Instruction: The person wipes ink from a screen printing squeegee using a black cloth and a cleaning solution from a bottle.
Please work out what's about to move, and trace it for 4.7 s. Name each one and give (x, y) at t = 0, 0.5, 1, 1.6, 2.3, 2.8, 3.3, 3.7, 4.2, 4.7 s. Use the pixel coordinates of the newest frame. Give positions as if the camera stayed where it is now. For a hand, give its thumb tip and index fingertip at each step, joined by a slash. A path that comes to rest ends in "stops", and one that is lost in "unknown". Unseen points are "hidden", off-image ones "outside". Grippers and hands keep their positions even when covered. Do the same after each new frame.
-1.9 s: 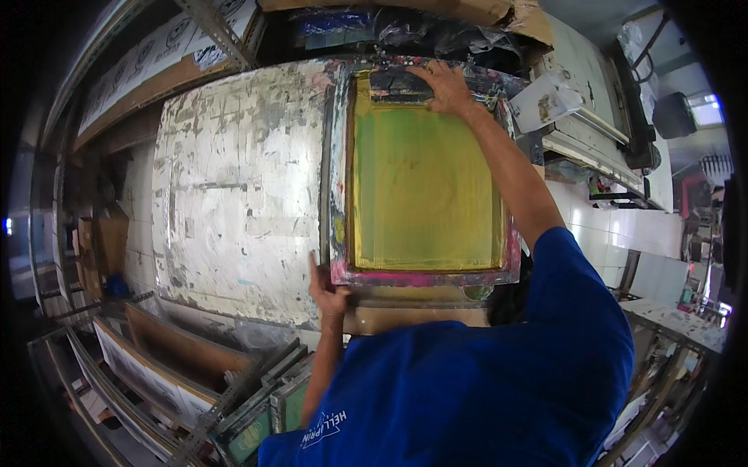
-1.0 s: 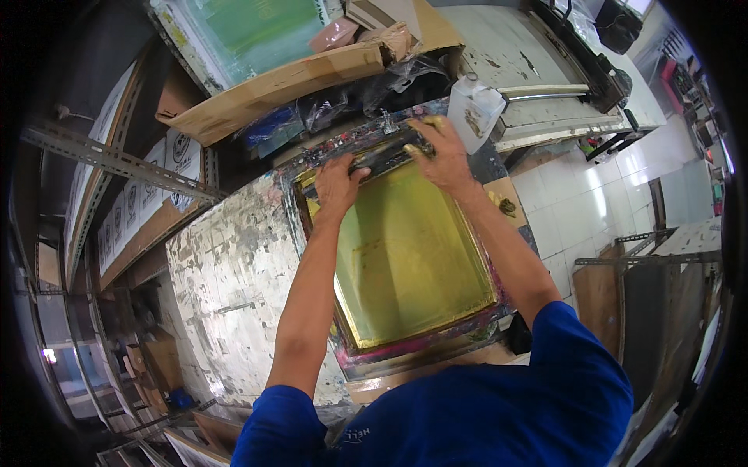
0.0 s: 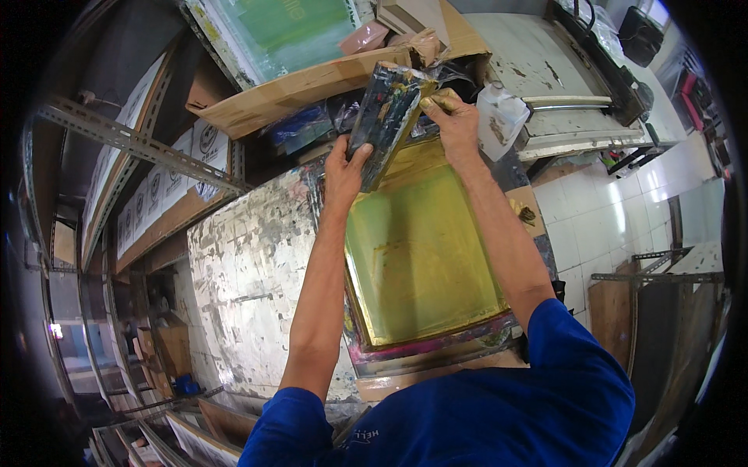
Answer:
ink-stained squeegee: (387, 123) (383, 103) (365, 88) (338, 90) (268, 178) (249, 277) (283, 329) (305, 351) (305, 363) (302, 365)
bundle of black rags: (530, 341) (530, 341) (530, 341) (530, 341) (530, 341) (530, 341) (538, 324) (541, 337) (549, 356) (542, 348)
left hand: (369, 146)/(364, 138) (367, 126)/(363, 123) (356, 111)/(357, 113) (339, 115)/(337, 110) (288, 204)/(282, 190) (258, 291)/(256, 272) (282, 345)/(284, 316) (306, 367)/(307, 335) (307, 379)/(306, 348) (305, 382)/(301, 350)
right hand: (422, 106)/(421, 100) (398, 134)/(400, 128) (393, 146)/(396, 139) (397, 149)/(398, 143) (443, 188)/(450, 181) (480, 205)/(480, 190) (532, 333)/(538, 307) (544, 319)/(550, 306) (573, 311)/(577, 305) (568, 329)/(562, 316)

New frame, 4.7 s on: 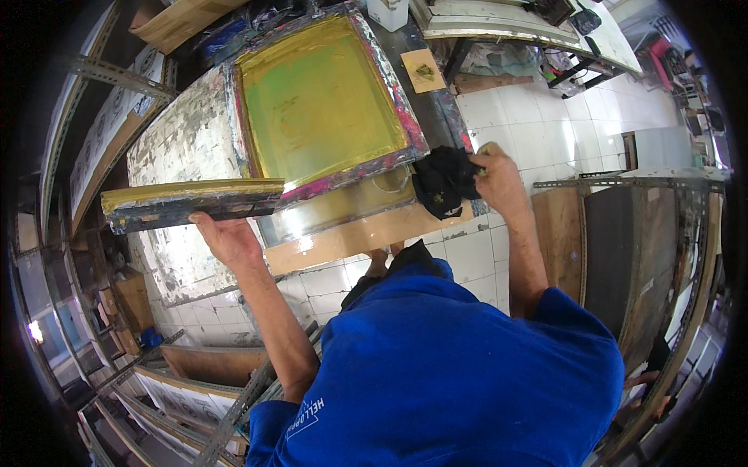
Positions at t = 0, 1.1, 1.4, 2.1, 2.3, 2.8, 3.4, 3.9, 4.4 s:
ink-stained squeegee: (193, 203) (180, 252) (181, 259) (178, 269) (182, 267) (186, 269) (184, 271) (186, 259) (184, 264)
bundle of black rags: (445, 180) (434, 184) (440, 193) (408, 224) (412, 209) (438, 183) (443, 179) (446, 172) (448, 174)
left hand: (192, 217)/(195, 191) (180, 266)/(182, 236) (182, 273)/(183, 246) (179, 285)/(179, 257) (183, 283)/(184, 256) (186, 283)/(187, 257) (185, 284)/(187, 258) (186, 274)/(189, 247) (185, 280)/(187, 254)
right hand: (484, 176)/(473, 161) (449, 176)/(454, 171) (487, 130)/(492, 129) (451, 150)/(466, 134) (392, 200)/(401, 179) (380, 221)/(382, 202) (420, 199)/(435, 179) (438, 192)/(442, 185) (472, 133)/(476, 129)

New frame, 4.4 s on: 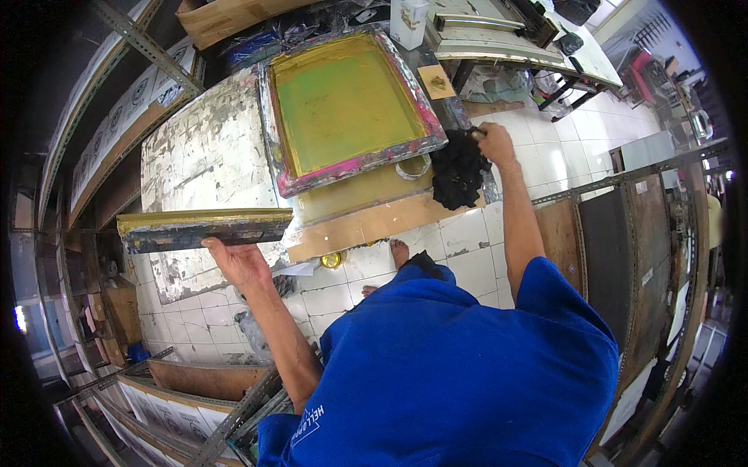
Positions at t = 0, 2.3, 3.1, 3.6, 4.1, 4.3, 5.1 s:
ink-stained squeegee: (205, 229) (182, 272) (177, 273) (180, 277) stops
bundle of black rags: (459, 168) (445, 180) (457, 157) (453, 164) (455, 170) stops
left hand: (203, 243)/(209, 221) (183, 284)/(185, 262) (180, 281)/(180, 266) (183, 287)/(183, 270) (181, 294)/(183, 271) stops
right hand: (477, 134)/(480, 130) outside (471, 96)/(474, 88) (460, 127)/(458, 111) (495, 48)/(495, 41) (513, 19)/(511, 14) (482, 77)/(489, 66)

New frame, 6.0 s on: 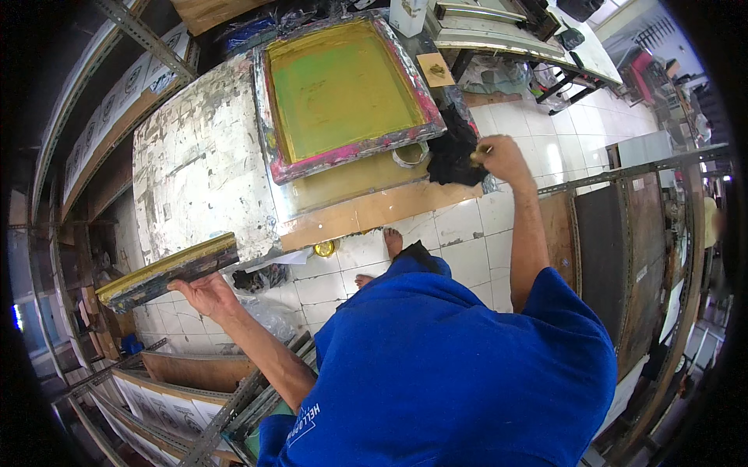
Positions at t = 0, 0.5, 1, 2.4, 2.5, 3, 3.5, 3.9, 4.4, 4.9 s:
ink-stained squeegee: (168, 272) (168, 277) (165, 285) (161, 273) (162, 271) (162, 274) (164, 288) (161, 309) (166, 335) (169, 333)
bundle of black rags: (453, 158) (497, 104) (456, 150) (461, 166) (461, 166) (463, 165) (458, 162) stops
black cloth strip: hidden hidden hidden hidden hidden hidden (493, 53) (500, 32) (411, 161) (408, 161)
left hand: (171, 285)/(172, 266) (168, 289)/(172, 266) (167, 303)/(167, 278) (163, 286)/(164, 266) (162, 285)/(163, 264) (164, 285)/(166, 264) (166, 299)/(167, 277) (164, 325)/(161, 300) (171, 349)/(165, 329) (174, 344)/(167, 325)
right hand: (476, 155)/(480, 151) (532, 77)/(531, 70) (477, 116)/(485, 93) (462, 158)/(468, 140) (464, 147)/(471, 133) (462, 138)/(464, 128) (514, 25)/(511, 19) outside (450, 144)/(454, 106) (428, 167)/(429, 152)

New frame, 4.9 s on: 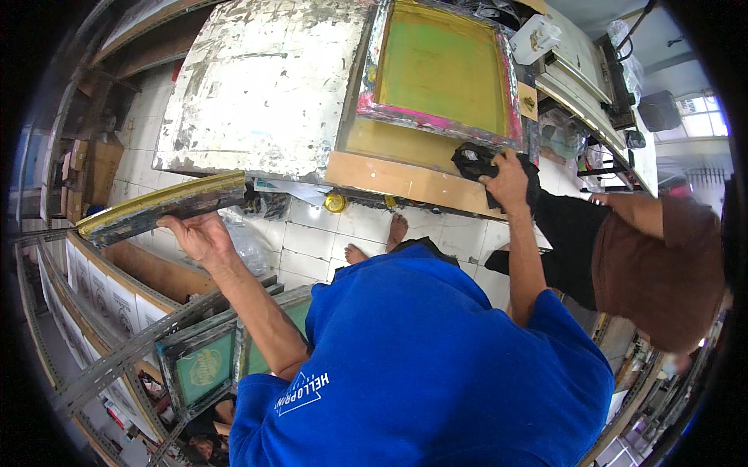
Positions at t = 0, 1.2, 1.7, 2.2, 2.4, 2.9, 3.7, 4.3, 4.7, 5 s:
ink-stained squeegee: (161, 208) (168, 199) (168, 198) (166, 218) (164, 222) (164, 216) (180, 203) (204, 184) (230, 156) (258, 148)
black cloth strip: (475, 161) (661, 61) (616, 52) (532, 51) (453, 132) (408, 159) (421, 159) (419, 166) (399, 162) (314, 102)
left hand: (160, 222)/(163, 197) (163, 212)/(171, 185) (164, 214)/(172, 185) (163, 231)/(168, 207) (161, 235)/(164, 209) (161, 231)/(165, 206) (176, 216)/(184, 192) (196, 195)/(211, 176) (225, 171)/(233, 161) (254, 162)/(263, 158)

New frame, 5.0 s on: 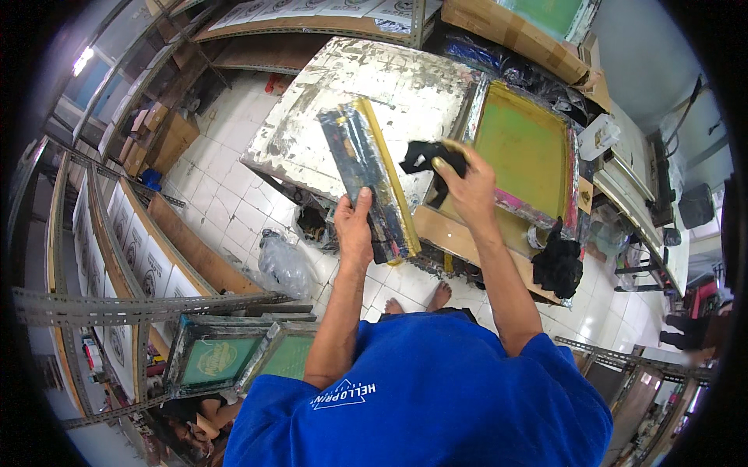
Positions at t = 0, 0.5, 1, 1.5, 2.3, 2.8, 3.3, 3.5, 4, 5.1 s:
ink-stained squeegee: (369, 180) (394, 204) (384, 207) (371, 207) (363, 220) (353, 225) (339, 225) (332, 226) (322, 225) (327, 215)
black cloth strip: (430, 158) (399, 121) (381, 156) (375, 143) (365, 181) (369, 205) (378, 221) (380, 225) (406, 218) (557, 232)
left hand: (363, 190)/(370, 189) (392, 204)/(398, 210) (374, 206)/(383, 210) (362, 210)/(372, 212) (352, 220)/(363, 224) (339, 224)/(350, 224) (325, 223)/(337, 222) (321, 223)/(332, 221) (308, 226)/(317, 222) (315, 211)/(327, 211)
right hand: (436, 164)/(441, 146) (396, 138)/(394, 119) (394, 179)/(382, 165) (368, 137)/(372, 133) (354, 180)/(359, 176) (360, 212)/(366, 207) (372, 230)/(378, 225) (375, 234)/(382, 229) (407, 212)/(397, 212) (568, 218)/(562, 212)

